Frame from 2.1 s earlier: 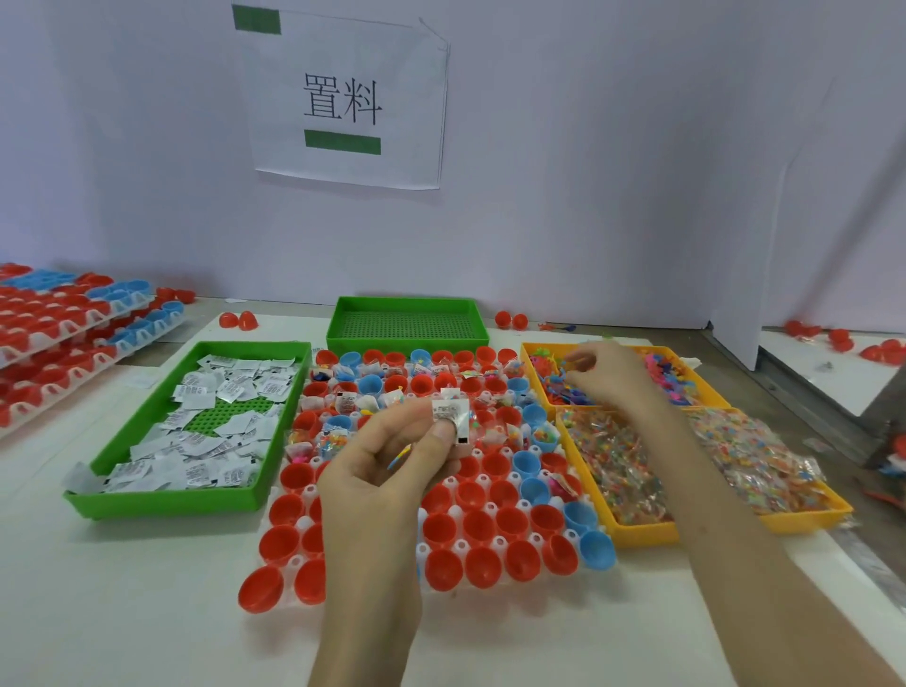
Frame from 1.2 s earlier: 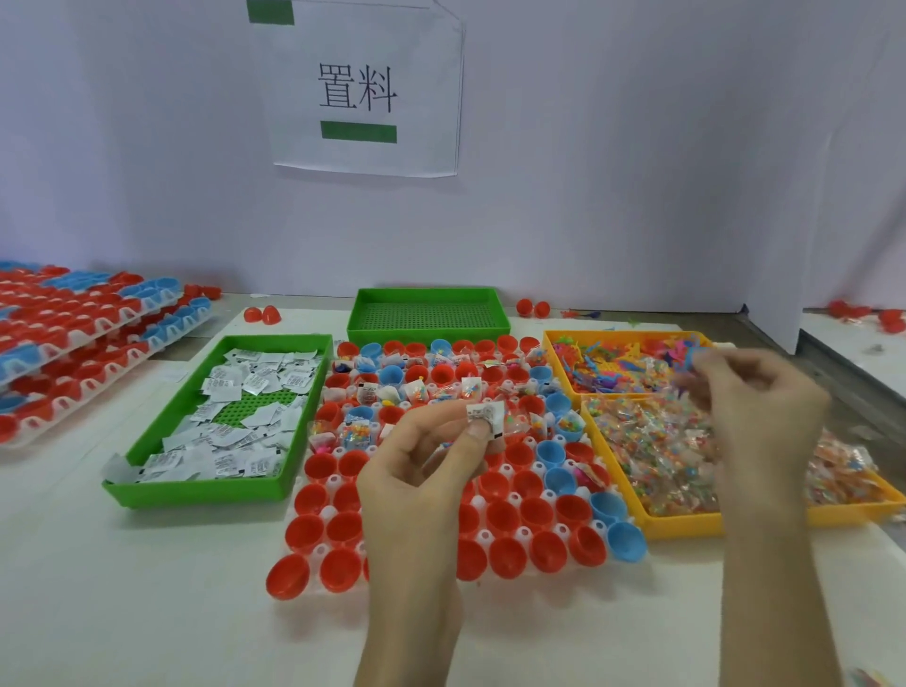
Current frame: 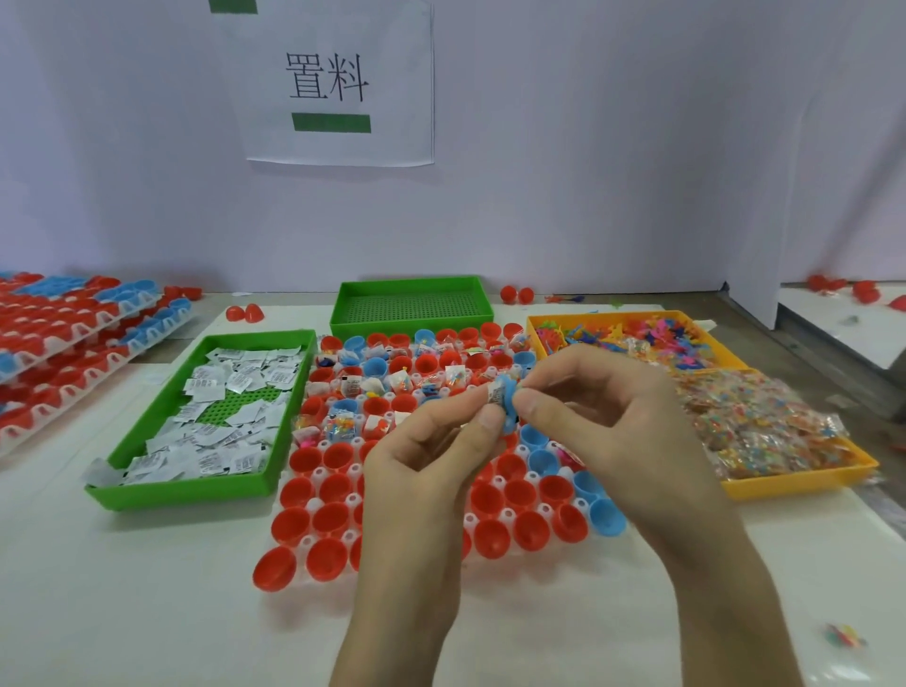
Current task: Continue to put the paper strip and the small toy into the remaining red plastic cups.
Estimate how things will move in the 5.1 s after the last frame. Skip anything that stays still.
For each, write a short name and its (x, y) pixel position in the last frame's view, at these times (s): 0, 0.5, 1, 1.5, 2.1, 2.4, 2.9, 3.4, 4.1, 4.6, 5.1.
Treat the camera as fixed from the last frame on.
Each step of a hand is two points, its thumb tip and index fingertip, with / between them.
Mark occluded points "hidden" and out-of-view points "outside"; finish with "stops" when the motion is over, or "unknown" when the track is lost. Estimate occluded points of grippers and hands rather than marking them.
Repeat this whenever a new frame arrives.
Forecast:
white paper strip: (497, 392) (510, 401) (560, 445) (602, 489) hidden hidden hidden (620, 510) stops
small blue toy: (507, 401) (508, 414) (556, 452) (601, 501) (602, 505) stops
left hand: (507, 425)/(502, 389) (509, 435)/(505, 400) (556, 473)/(544, 383) (614, 524)/(592, 404) (604, 504)/(592, 406) (603, 502)/(600, 446) (605, 503)/(606, 468) (603, 507)/(611, 459) (603, 501)/(607, 455) (607, 502)/(610, 475) (607, 500)/(603, 469)
right hand: (511, 400)/(516, 397) (514, 419)/(505, 383) (562, 465)/(561, 435) (610, 519)/(597, 478) (612, 519)/(607, 511) (614, 516)/(600, 490) (624, 511)/(615, 481) (651, 496)/(650, 489) (612, 521)/(605, 499) (618, 517)/(609, 506) (616, 514)/(607, 496)

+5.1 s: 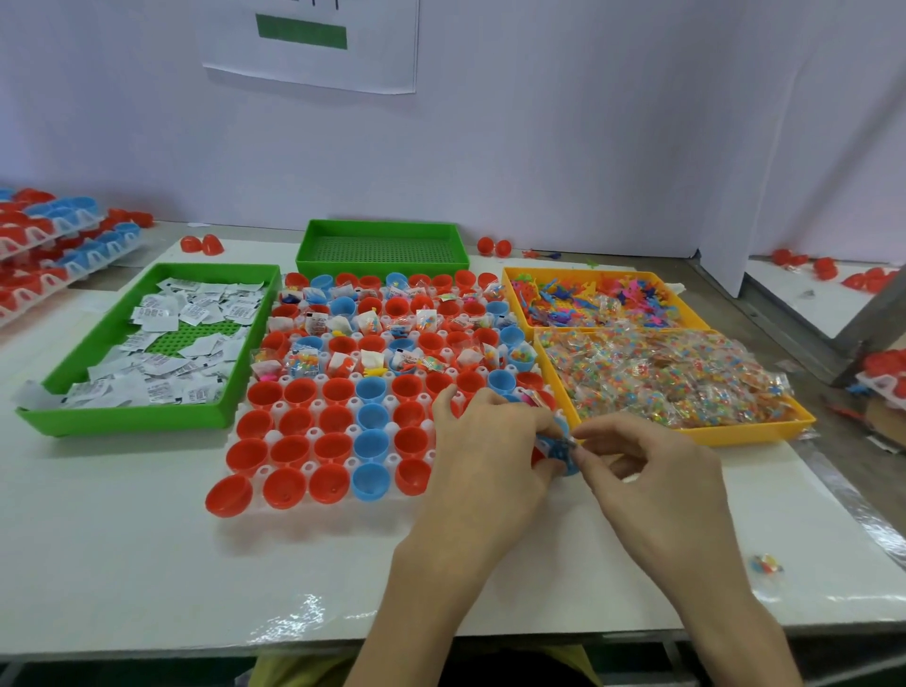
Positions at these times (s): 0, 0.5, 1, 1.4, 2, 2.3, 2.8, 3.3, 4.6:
white paper strip: hidden hidden hidden hidden (203, 348) (179, 287) (292, 245) (459, 290) (417, 302)
clear packet of colorful pieces: hidden hidden hidden hidden (622, 314) (645, 269) (610, 241) (466, 324) (410, 320)
left hand: (565, 442)/(564, 414) (568, 446)/(569, 414) (556, 441)/(565, 402) (271, 319)/(279, 303) (198, 336)/(204, 337) (158, 283)/(162, 278) (301, 235)/(286, 231) (452, 297)/(447, 304) (408, 324)/(407, 305)
right hand: (573, 456)/(566, 437) (580, 452)/(554, 432) (595, 428)/(593, 414) (611, 350)/(615, 335) (629, 309)/(635, 303) (656, 257)/(658, 247) (614, 240)/(618, 228) (483, 300)/(472, 294) (534, 313)/(542, 313)

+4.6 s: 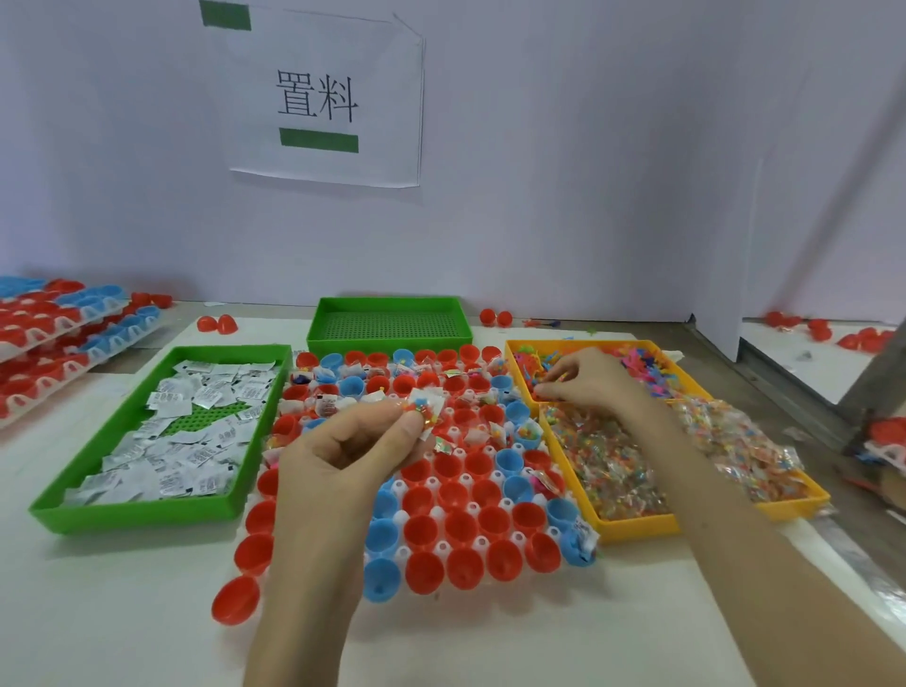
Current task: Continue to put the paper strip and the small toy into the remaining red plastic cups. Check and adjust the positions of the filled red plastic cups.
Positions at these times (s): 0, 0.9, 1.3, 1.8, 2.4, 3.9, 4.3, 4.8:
white paper strip: (428, 402) (498, 428) (505, 436) (507, 449) (514, 444) (488, 406) (492, 399) (539, 432)
clear packet of colorful pieces: (422, 419) (490, 441) (494, 443) (510, 457) (513, 453) (480, 416) (481, 408) (531, 439)
left hand: (420, 426)/(418, 403) (492, 450)/(487, 427) (497, 449)/(491, 435) (517, 460)/(514, 438) (510, 457)/(504, 438) (470, 419)/(469, 405) (466, 414)/(459, 384) (532, 466)/(526, 438)
right hand: (537, 386)/(546, 385) (515, 405)/(507, 390) (518, 423)/(494, 414) (521, 463)/(509, 439) (524, 463)/(506, 432) (505, 426)/(494, 409) (496, 425)/(500, 378) (540, 455)/(544, 431)

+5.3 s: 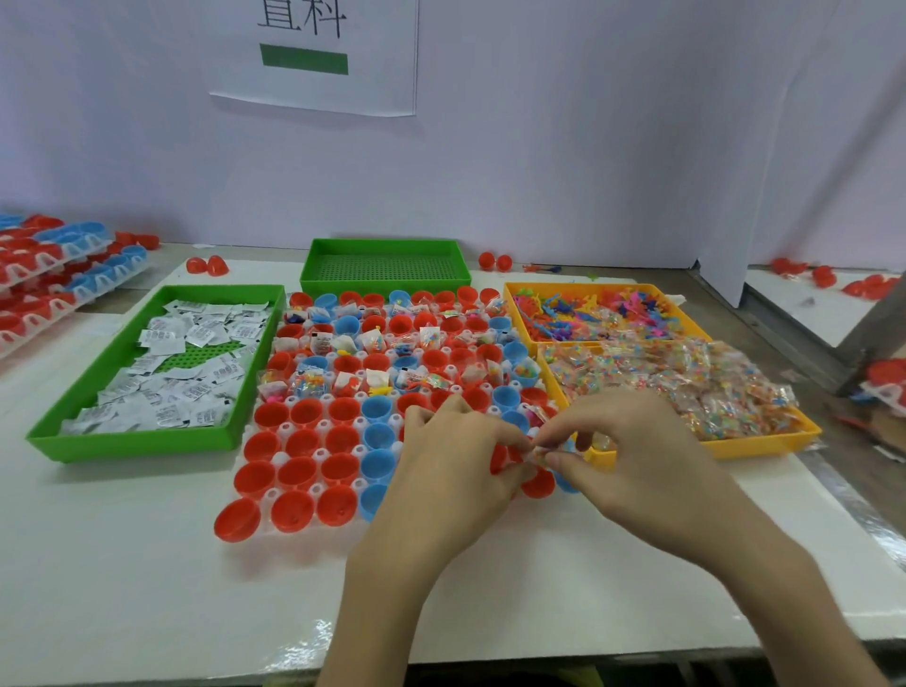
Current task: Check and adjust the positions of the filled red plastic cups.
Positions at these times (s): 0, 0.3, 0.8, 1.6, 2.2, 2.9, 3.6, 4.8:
white paper strip: (538, 453) (535, 465) (535, 465) (539, 466) (546, 436) (568, 424) (591, 410) (665, 418)
clear packet of colorful pieces: hidden hidden hidden hidden (555, 429) (576, 421) (598, 412) (676, 421)
red plastic cup: (538, 483) (538, 483) (538, 483) (538, 483) (538, 483) (538, 483) (537, 480) (544, 412)
left hand: (541, 453)/(544, 435) (534, 454)/(544, 440) (534, 455)/(539, 447) (539, 453)/(546, 439) (539, 464)/(541, 419) (522, 447)/(543, 443) (544, 453)/(545, 431) (510, 428)/(548, 423)
right hand: (539, 462)/(527, 455) (536, 468)/(518, 469) (537, 476)/(528, 463) (541, 477)/(524, 453) (557, 428)/(557, 422) (539, 477)/(525, 458) (605, 410)/(626, 406) (693, 415)/(716, 409)

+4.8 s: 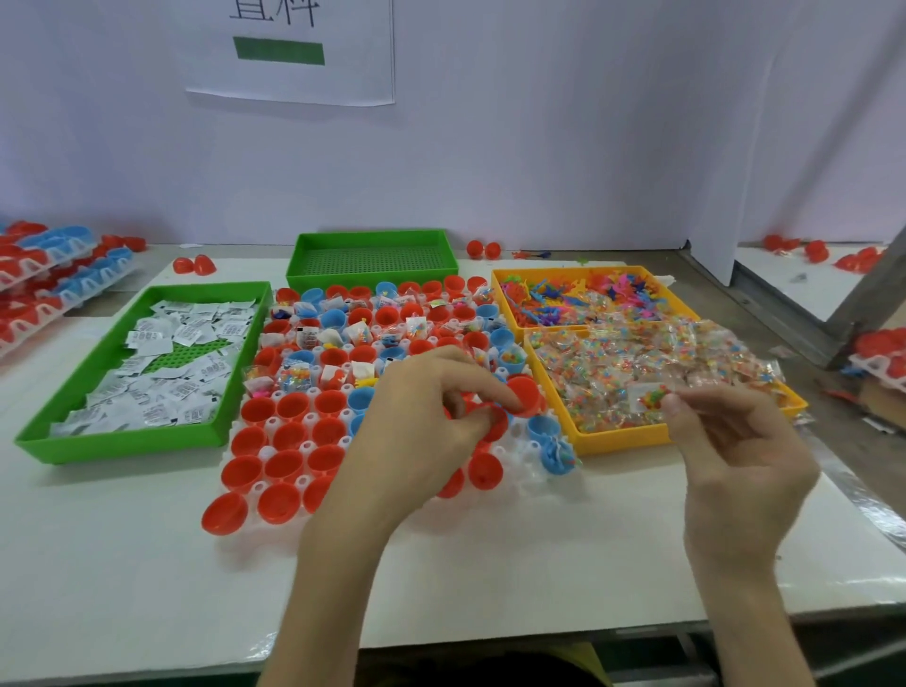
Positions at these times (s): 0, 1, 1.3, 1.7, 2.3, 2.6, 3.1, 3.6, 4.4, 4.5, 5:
white paper strip: (644, 397) (654, 398) (645, 402) (571, 407) (519, 445) hidden hidden hidden hidden hidden hidden
clear packet of colorful pieces: (654, 399) (664, 400) (654, 403) (578, 411) hidden hidden hidden hidden (521, 459) stops
red plastic cup: (522, 395) (521, 461) stops
left hand: (491, 413)/(527, 407) (491, 412)/(528, 440) (534, 445)/(534, 430) (533, 455)/(532, 430) (529, 454)/(532, 425) (531, 457)/(531, 428) (534, 458)/(526, 434) (534, 457)/(527, 435) (391, 319)/(404, 314) (273, 292)/(287, 289) (201, 364)/(201, 366)
right hand: (671, 393)/(692, 385) (680, 392)/(697, 388) (671, 395)/(686, 387) (573, 409)/(590, 383) (519, 450)/(516, 414) (516, 448)/(519, 415) (514, 456)/(514, 436) (517, 458)/(512, 445) (593, 315)/(582, 314) (584, 300)/(578, 299) (549, 299)/(550, 306)

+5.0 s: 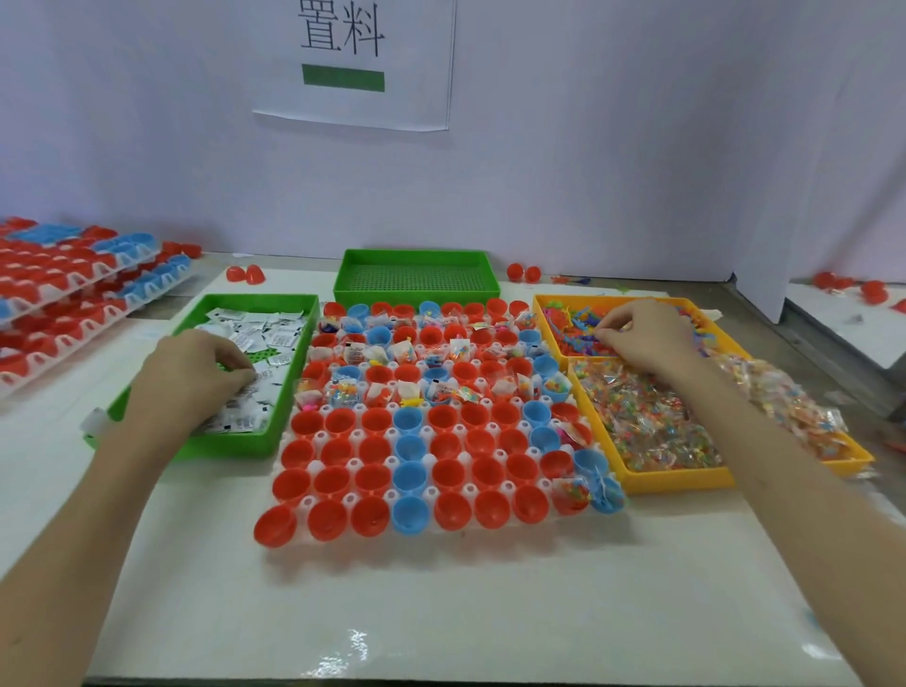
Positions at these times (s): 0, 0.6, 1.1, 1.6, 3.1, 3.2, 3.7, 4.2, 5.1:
white paper strip: (256, 373) (273, 292) (478, 297) (475, 302) (528, 354) (533, 352) (541, 378) (544, 416) hidden
small purple toy: hidden (574, 268) (520, 288) (486, 314) (541, 350) (536, 348) (554, 378) (551, 422) (540, 435)
left hand: (253, 373)/(253, 374) (252, 287)/(256, 285) (449, 302)/(451, 295) (464, 318)/(448, 319) (527, 361)/(524, 341) (525, 360)/(526, 345) (526, 385)/(514, 362) (509, 417)/(516, 369) (502, 398)/(510, 367)
right hand: (594, 327)/(594, 334) (588, 262)/(581, 267) (539, 304)/(518, 298) (496, 319)/(497, 322) (561, 340)/(557, 324) (565, 331)/(553, 321) (549, 372)/(554, 347) (552, 406)/(550, 391) (530, 432)/(533, 426)

